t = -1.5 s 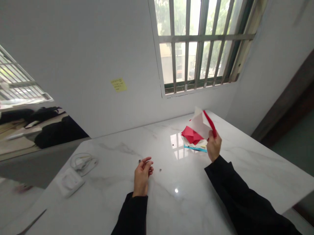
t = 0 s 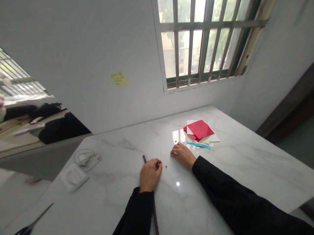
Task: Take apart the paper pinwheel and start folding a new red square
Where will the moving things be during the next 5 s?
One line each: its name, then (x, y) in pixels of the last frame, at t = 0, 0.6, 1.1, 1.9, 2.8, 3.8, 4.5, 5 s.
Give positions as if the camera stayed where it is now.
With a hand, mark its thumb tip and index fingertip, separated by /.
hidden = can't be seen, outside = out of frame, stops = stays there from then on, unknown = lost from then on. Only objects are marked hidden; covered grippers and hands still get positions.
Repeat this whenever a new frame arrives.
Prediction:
left hand: (160, 164)/(162, 166) (162, 168)/(167, 164) (166, 167)/(167, 168) (167, 165)/(170, 165) (169, 163)/(170, 162) (168, 159)/(167, 159) stops
right hand: (172, 154)/(172, 156) (178, 143)/(177, 143) (179, 151)/(179, 151) (180, 157)/(177, 156) (186, 157)/(182, 154) (168, 163)/(170, 162) (170, 160)/(170, 161) (172, 159)/(171, 162)

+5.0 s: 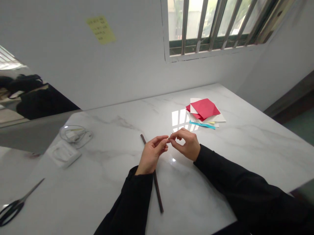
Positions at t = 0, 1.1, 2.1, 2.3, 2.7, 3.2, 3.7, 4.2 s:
brown stick: (155, 173) (156, 171) (188, 171) (207, 151) (206, 139) (208, 141) stops
small metal pin: hidden (181, 135) (174, 143) (174, 143) (174, 143) (174, 143) (174, 143) hidden
left hand: (169, 140)/(168, 137) (152, 156)/(156, 154) (161, 158)/(169, 156) (161, 146)/(167, 140) (172, 145)/(175, 146) (170, 152)/(176, 147) (167, 151)/(175, 146) (166, 153)/(176, 151)
right hand: (172, 139)/(171, 141) (186, 137)/(184, 134) (184, 171)/(182, 171) (200, 154)/(195, 154) (188, 136)/(184, 136) (190, 138)/(186, 138) (190, 139)/(185, 138) (192, 143)/(187, 142)

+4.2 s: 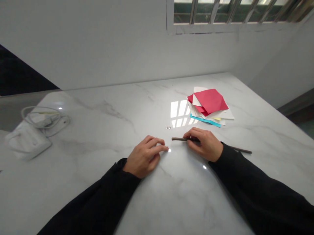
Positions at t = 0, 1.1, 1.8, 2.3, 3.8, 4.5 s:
brown stick: (211, 143) (204, 152) (213, 145) (208, 139) (204, 147) (204, 147)
left hand: (157, 152)/(169, 150) (158, 159)/(173, 159) (159, 158)/(172, 158) (164, 158)/(172, 158) (175, 158)/(173, 157) (175, 162)/(180, 160)
right hand: (190, 142)/(184, 141) (182, 161)/(171, 160) (185, 151)/(181, 151) (182, 152)/(179, 152) (174, 156)/(172, 155) (179, 163)/(177, 157)

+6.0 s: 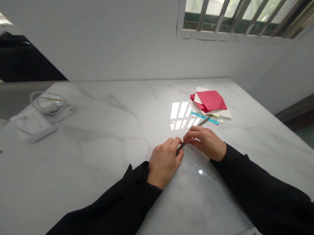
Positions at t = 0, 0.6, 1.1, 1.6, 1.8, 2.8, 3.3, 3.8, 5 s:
brown stick: (183, 145) (189, 167) (189, 167) (189, 167) (189, 167) (188, 167) (203, 183) stops
small metal pin: hidden hidden (187, 145) (185, 147) (186, 147) (201, 133) (189, 148) (187, 148) (184, 146)
left hand: (180, 150)/(181, 146) (185, 158)/(184, 158) (191, 145)/(186, 145) (190, 146)/(186, 149) (192, 148)/(186, 152) (183, 166)/(193, 172) (211, 191)/(211, 190) (210, 189)/(212, 192) (211, 189)/(211, 191)
right hand: (186, 140)/(184, 143) (193, 138)/(195, 139) (189, 146)/(188, 148) (187, 151)/(185, 148) (188, 149)/(186, 146) (201, 134)/(206, 137) (192, 148)/(193, 151) (189, 147)/(192, 150) (187, 147)/(190, 149)

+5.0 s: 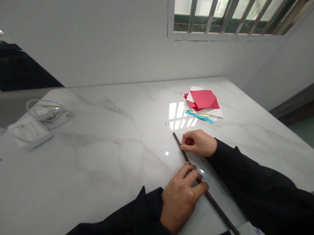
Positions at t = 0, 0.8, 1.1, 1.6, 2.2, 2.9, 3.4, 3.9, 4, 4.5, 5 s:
right hand: (183, 147)/(186, 148) (186, 143)/(184, 143) (186, 144)/(189, 142) (180, 142)/(181, 142) (180, 147)/(182, 145) (182, 147)/(182, 148) (183, 146)/(183, 148) (186, 145)/(185, 149) (186, 146)/(185, 150) (186, 147)/(186, 150) (188, 147)/(187, 152)

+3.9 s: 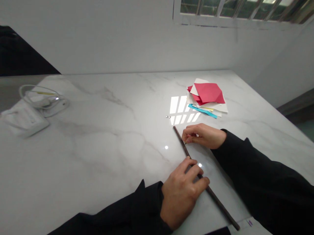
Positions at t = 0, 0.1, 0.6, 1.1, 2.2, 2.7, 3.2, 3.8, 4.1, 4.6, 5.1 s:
brown stick: (201, 176) (201, 176) (201, 176) (201, 176) (201, 176) (159, 176) (130, 188) (164, 170) (166, 176) (167, 174) (173, 179)
small metal pin: (185, 143) (185, 143) (186, 144) (186, 144) (188, 145) (188, 132) (184, 133) (182, 130) (178, 136) stops
left hand: (208, 179)/(208, 183) (207, 180)/(208, 184) (207, 179)/(207, 183) (207, 181)/(208, 183) (206, 181)/(208, 184) (176, 172)/(181, 171) (159, 172)/(163, 158) (176, 140)/(171, 134) (178, 147)/(175, 150) (173, 143)/(173, 142) (181, 150)/(179, 151)
right hand: (188, 140)/(187, 144) (187, 140)/(186, 144) (188, 141)/(187, 145) (189, 142)/(188, 146) (189, 146)/(189, 147) (186, 132)/(188, 131) (185, 134)/(184, 131) (184, 131)/(180, 130) (179, 136)/(177, 136) stops

